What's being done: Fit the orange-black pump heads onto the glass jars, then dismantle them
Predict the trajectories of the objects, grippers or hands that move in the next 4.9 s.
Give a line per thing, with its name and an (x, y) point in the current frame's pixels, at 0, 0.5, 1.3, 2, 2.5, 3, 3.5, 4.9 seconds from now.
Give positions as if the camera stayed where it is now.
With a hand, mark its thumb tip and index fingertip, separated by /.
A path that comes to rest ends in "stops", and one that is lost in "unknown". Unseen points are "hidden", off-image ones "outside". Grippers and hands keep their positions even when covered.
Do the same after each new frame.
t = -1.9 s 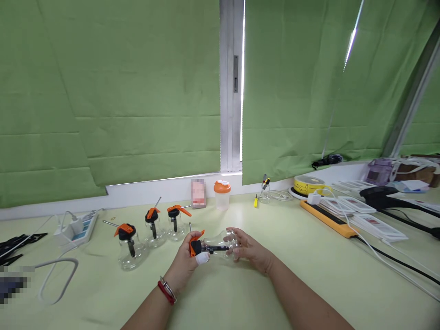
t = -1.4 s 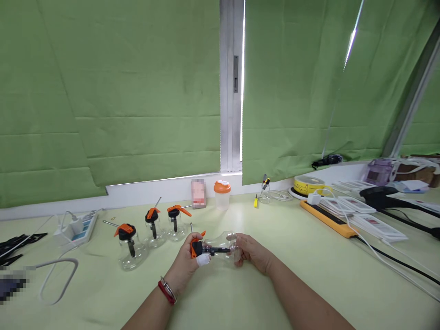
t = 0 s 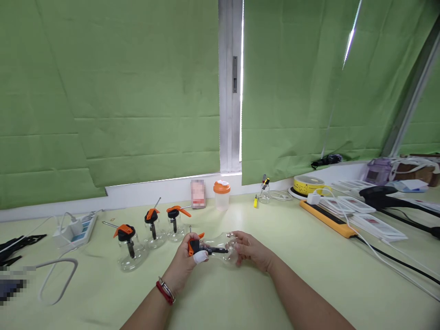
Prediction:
right hand: (234, 245)/(227, 238) (238, 232)/(232, 258) (234, 250)/(227, 232) (234, 236)/(227, 243) (237, 231)/(229, 250) (236, 230)/(229, 255) (231, 249)/(226, 227) (233, 239)/(226, 241)

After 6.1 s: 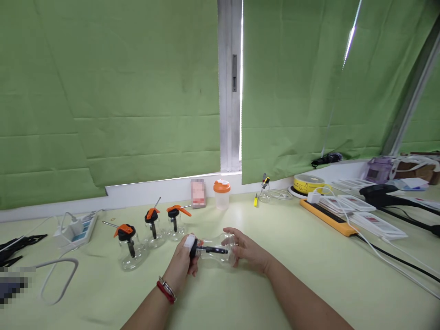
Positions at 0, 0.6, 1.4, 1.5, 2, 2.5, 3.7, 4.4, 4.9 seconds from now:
right hand: (231, 247)/(225, 232) (224, 272)/(224, 236) (224, 272)/(225, 237) (225, 273)/(226, 237) (226, 266)/(228, 241) (225, 267)/(226, 238) (226, 255)/(223, 240) (222, 273)/(225, 236) (224, 272)/(226, 239)

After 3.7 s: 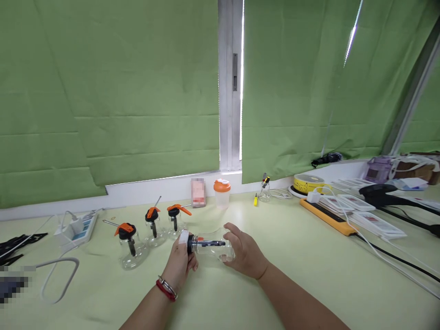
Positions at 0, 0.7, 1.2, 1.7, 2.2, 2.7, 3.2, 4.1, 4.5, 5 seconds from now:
left hand: (191, 234)/(194, 239) (191, 233)/(196, 241) (195, 234)/(199, 242) (194, 234)/(198, 242) (191, 235)/(195, 240) (192, 233)/(197, 242) (203, 239)/(201, 239) (208, 250)/(204, 240) stops
right hand: (227, 254)/(223, 239) (223, 272)/(226, 235) (225, 271)/(227, 238) (226, 246)/(225, 228) (228, 254)/(227, 230) (233, 230)/(226, 235) (236, 231)/(224, 231) (237, 228)/(226, 236) (235, 235)/(229, 221) (234, 235)/(228, 233)

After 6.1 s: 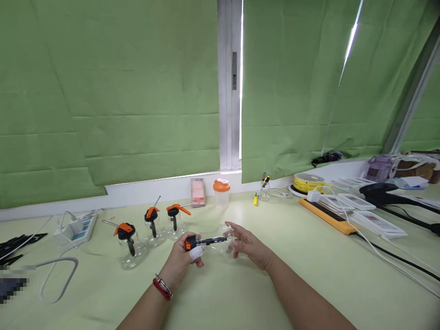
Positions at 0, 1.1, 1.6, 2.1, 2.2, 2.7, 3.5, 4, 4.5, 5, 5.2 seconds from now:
right hand: (233, 243)/(226, 223) (232, 244)/(226, 223) (234, 230)/(226, 238) (232, 247)/(227, 222) (232, 246)/(226, 224) (234, 232)/(225, 238) (233, 242)/(226, 226) (233, 233)/(225, 238) (233, 230)/(225, 239) (232, 253)/(225, 226) (231, 254)/(224, 228)

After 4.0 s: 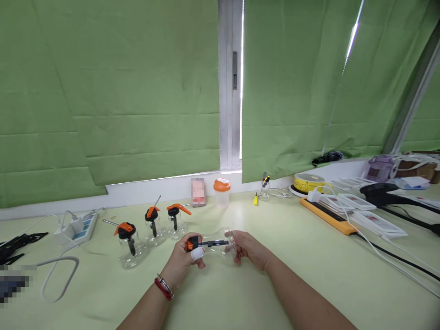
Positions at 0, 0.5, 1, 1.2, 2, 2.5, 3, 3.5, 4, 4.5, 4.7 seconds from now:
right hand: (233, 233)/(225, 238) (234, 230)/(225, 239) (232, 253)/(225, 226) (231, 254)/(224, 228) (232, 232)/(224, 240) (234, 232)/(224, 230) (231, 242)/(224, 226) (235, 228)/(225, 242) (235, 228)/(225, 244) (231, 240)/(225, 224) (231, 235)/(224, 228)

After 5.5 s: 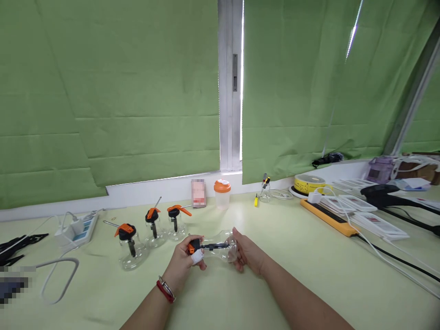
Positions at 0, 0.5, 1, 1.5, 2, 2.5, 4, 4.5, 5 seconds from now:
clear glass jar: (222, 246) (219, 242) (221, 244) (220, 244) (221, 244) (221, 244) (217, 253) (217, 253) (219, 246)
orange-black pump head: (195, 247) (191, 244) (192, 245) (193, 245) (193, 245) (193, 245) (216, 231) (216, 230) (218, 223)
left hand: (206, 250)/(205, 239) (202, 244)/(201, 238) (203, 247)/(202, 238) (203, 248)/(201, 239) (203, 248)/(202, 240) (203, 247)/(203, 239) (209, 265)/(210, 245) (206, 266)/(209, 244) (182, 240)/(172, 226)
right hand: (235, 228)/(227, 247) (231, 243)/(226, 223) (231, 233)/(224, 230) (231, 231)/(224, 232) stops

